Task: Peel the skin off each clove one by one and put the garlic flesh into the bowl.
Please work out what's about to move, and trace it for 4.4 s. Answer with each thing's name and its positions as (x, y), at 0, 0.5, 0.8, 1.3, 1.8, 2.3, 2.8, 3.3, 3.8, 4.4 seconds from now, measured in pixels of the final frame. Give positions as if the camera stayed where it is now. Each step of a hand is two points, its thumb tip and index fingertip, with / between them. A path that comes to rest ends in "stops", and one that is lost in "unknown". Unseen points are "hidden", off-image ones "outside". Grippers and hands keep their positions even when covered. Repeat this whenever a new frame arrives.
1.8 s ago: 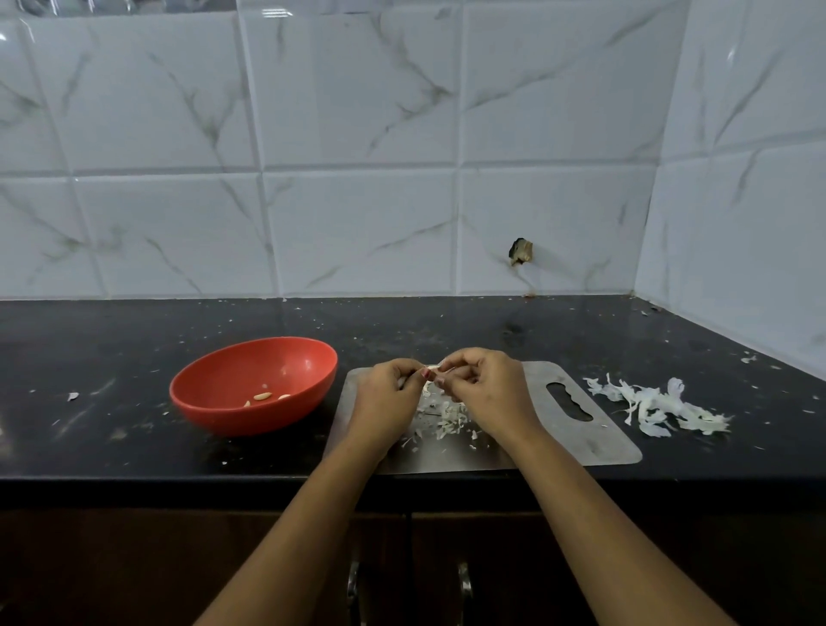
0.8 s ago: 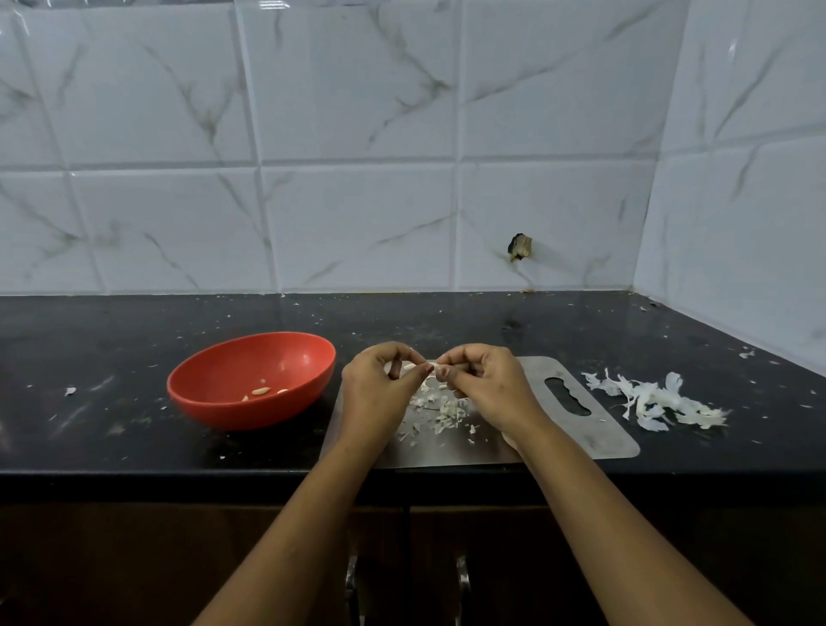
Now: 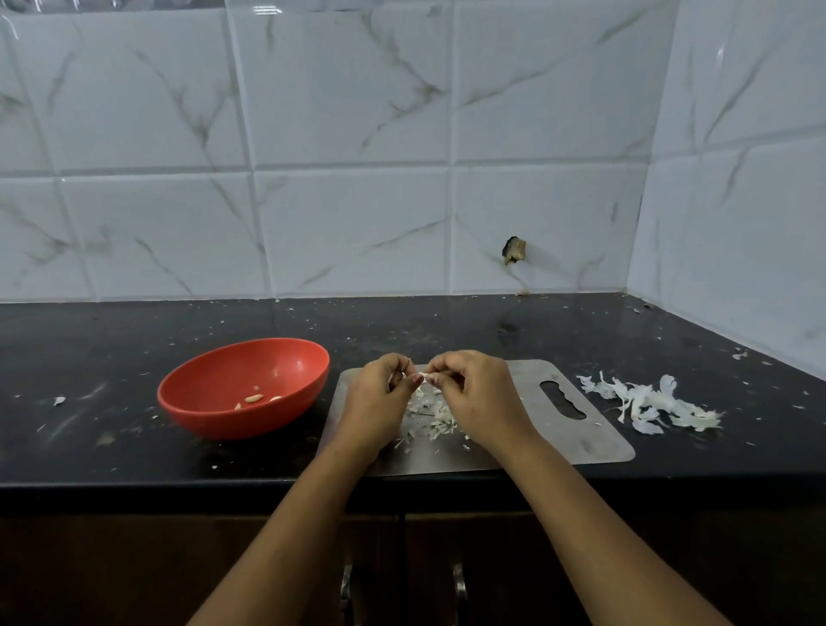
left hand: (418, 371)/(420, 380) (415, 380)/(416, 384) (408, 388)/(425, 393) (435, 376)/(430, 376) (428, 365)/(423, 382) (422, 371)/(420, 393) (417, 367)/(424, 394) (421, 365)/(431, 388) (420, 371)/(434, 379) (430, 384)/(432, 377)
right hand: (433, 373)/(424, 372) (446, 380)/(439, 379) (439, 374)/(434, 375) (443, 377)/(432, 372) (438, 376)/(430, 379) (435, 377)/(426, 385) (436, 374)/(423, 382) (440, 374)/(434, 377) (450, 375)/(448, 379) (437, 371)/(426, 369)

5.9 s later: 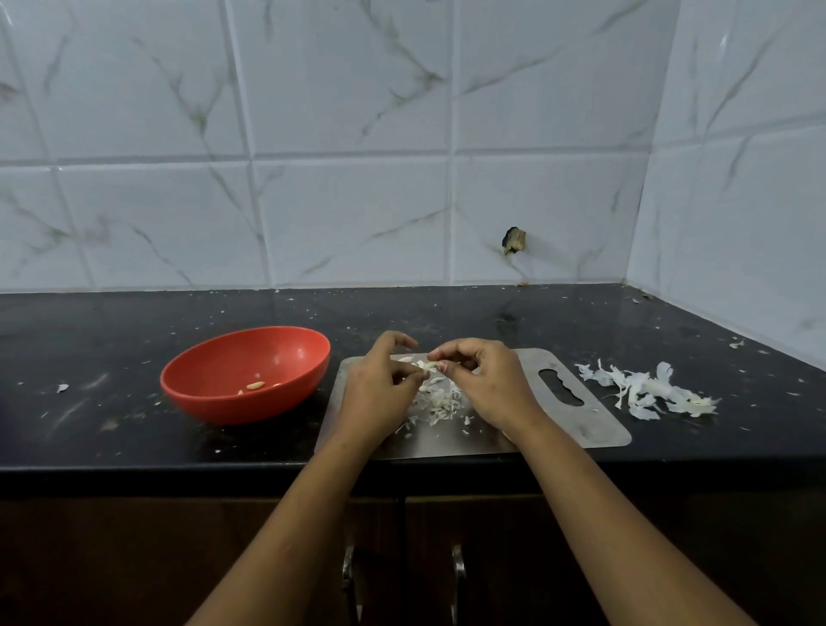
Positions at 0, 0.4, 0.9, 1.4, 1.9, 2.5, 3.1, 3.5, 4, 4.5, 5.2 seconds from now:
garlic clove: (430, 365) (435, 366) (428, 363) (394, 343) (386, 338) (322, 327) (294, 362) (276, 384) stops
garlic clove: hidden hidden hidden hidden hidden hidden hidden (387, 379) (403, 366) (412, 353) (424, 360)
left hand: (420, 376)/(417, 348) (427, 371)/(422, 344) (425, 362)/(424, 361) (392, 338)/(384, 347) (383, 333)/(381, 340) (320, 324)/(314, 330) (373, 337)/(379, 333) (375, 383)/(385, 373) (390, 364)/(395, 383) (403, 349)/(408, 369) (409, 357)/(409, 379)
right hand: (439, 362)/(428, 357) (441, 362)/(431, 357) (432, 359)/(431, 346) (401, 379)/(392, 374) (392, 365)/(386, 355) (400, 371)/(391, 365) (408, 370)/(397, 374) (399, 380)/(378, 377) (405, 363)/(401, 363) (415, 349)/(412, 355) (424, 357)/(426, 379)

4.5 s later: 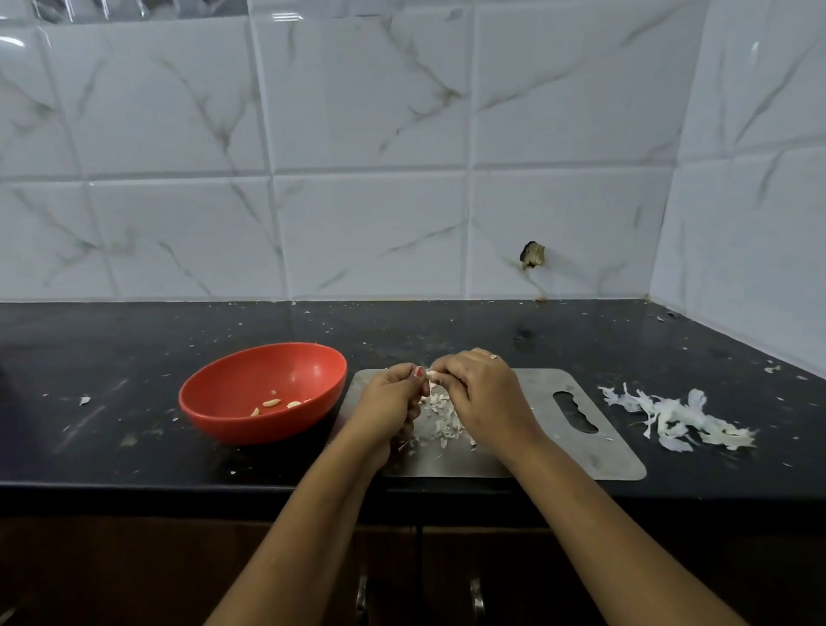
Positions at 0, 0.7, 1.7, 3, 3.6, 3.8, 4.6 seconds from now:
garlic clove: (430, 374) (442, 383) (436, 388) (440, 392) (443, 396) (444, 398) (451, 386)
left hand: (421, 370)/(427, 392) (427, 379)/(427, 402) (423, 382)/(427, 411) (422, 385)/(430, 414) (430, 389)/(438, 417) (434, 398)/(438, 429) (444, 404)/(431, 417)
right hand: (433, 370)/(430, 376) (443, 380)/(445, 403) (436, 383)/(434, 406) (459, 384)/(450, 387) (452, 387)/(450, 396) (457, 393)/(462, 410) (464, 383)/(456, 385)

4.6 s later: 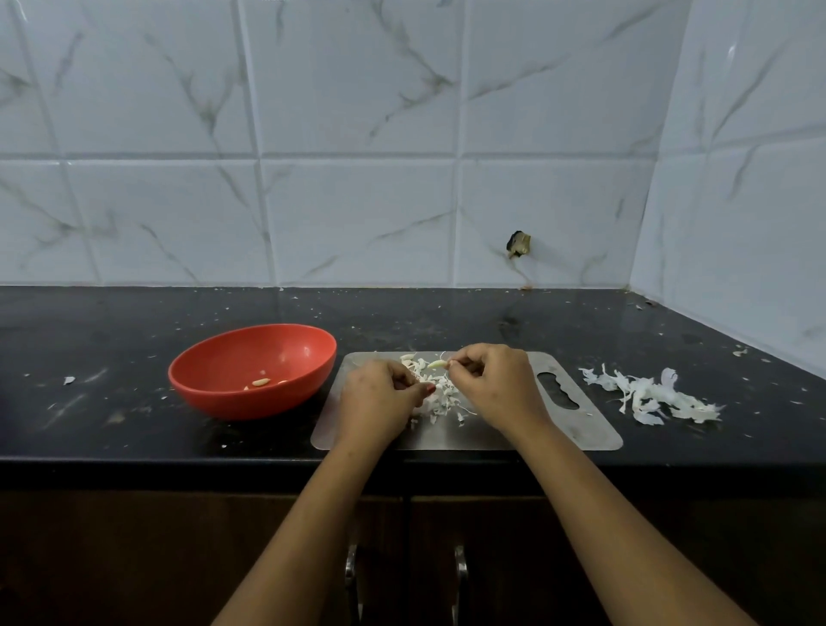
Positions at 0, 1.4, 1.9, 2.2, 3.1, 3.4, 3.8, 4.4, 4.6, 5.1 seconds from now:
garlic clove: (439, 364) (421, 364) (391, 330) (305, 349) (296, 378) (296, 378) (296, 378) (296, 378) (296, 378) hidden
garlic clove: hidden hidden hidden hidden (391, 357) (403, 359) (401, 366) (403, 370) stops
left hand: (432, 381)/(419, 394) (412, 362)/(425, 372) (384, 331)/(392, 343) (297, 353)/(288, 348) (359, 347)/(383, 341) (387, 368)/(394, 378) (382, 370)/(398, 379) (382, 367)/(391, 380) (383, 371)/(395, 383) (392, 380)/(400, 397)
right hand: (450, 361)/(443, 363) (451, 369)/(446, 374) (451, 364)/(441, 366) (451, 357)/(444, 360) (391, 355)/(386, 360) (407, 353)/(405, 363) (408, 358)/(401, 363) (412, 361)/(401, 362) stops

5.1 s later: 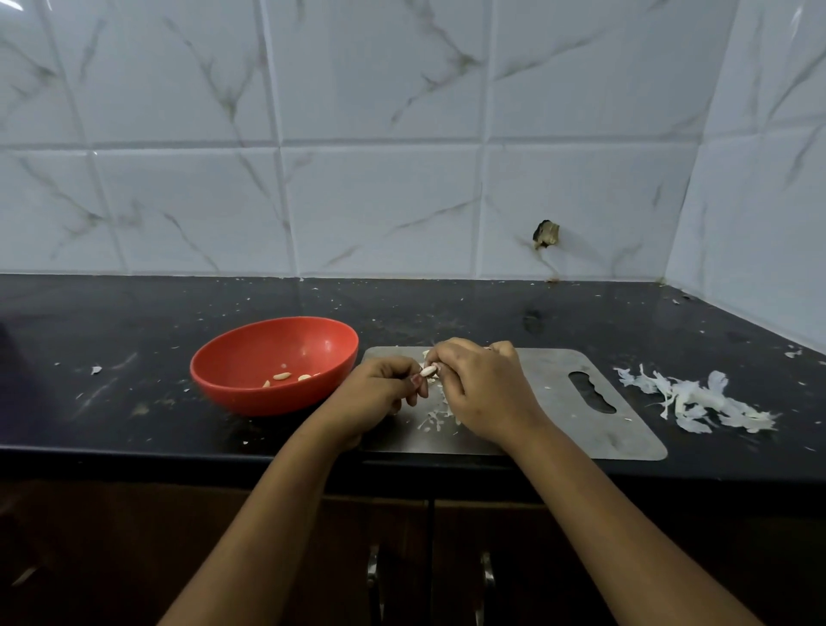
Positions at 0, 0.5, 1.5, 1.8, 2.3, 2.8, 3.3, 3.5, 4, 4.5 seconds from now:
left hand: (416, 378)/(425, 396) (419, 375)/(428, 393) (415, 379)/(428, 393) (440, 382)/(433, 398) (421, 377)/(432, 381) (424, 371)/(435, 378) (413, 371)/(419, 387) (413, 375)/(424, 388) (419, 372)/(427, 371) (421, 374)/(429, 374)
right hand: (442, 360)/(425, 362) (419, 368)/(415, 362) (434, 364)/(429, 357) (429, 360)/(431, 358) (426, 372)/(431, 368) (425, 365)/(428, 368) (433, 366)/(424, 378) (435, 367)/(424, 383) (431, 369)/(423, 386) (433, 375)/(425, 392)

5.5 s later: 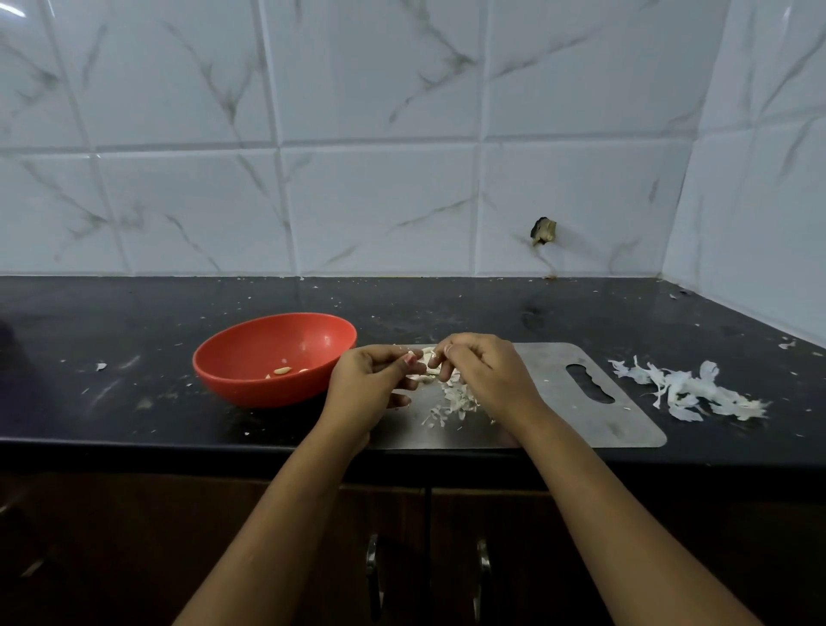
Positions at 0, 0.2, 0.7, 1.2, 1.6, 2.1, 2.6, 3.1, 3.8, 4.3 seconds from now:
garlic clove: (430, 358) (428, 360) (422, 365) (424, 350) (435, 348) (445, 344) (443, 342) (437, 345) stops
left hand: (411, 355)/(422, 352) (417, 359)/(426, 354) (421, 362)/(430, 363) (410, 357)/(416, 378) (419, 352)/(424, 371) (425, 355)/(435, 353) (422, 354)/(425, 353) (431, 348)/(428, 343) (424, 347)/(428, 369) (431, 349)/(434, 362)
right hand: (443, 341)/(433, 371) (424, 362)/(432, 370) (425, 365)/(422, 360) (430, 356)/(426, 364) (436, 348)/(447, 380) (444, 341)/(458, 371) (444, 340)/(443, 372) (441, 345)/(434, 349) stops

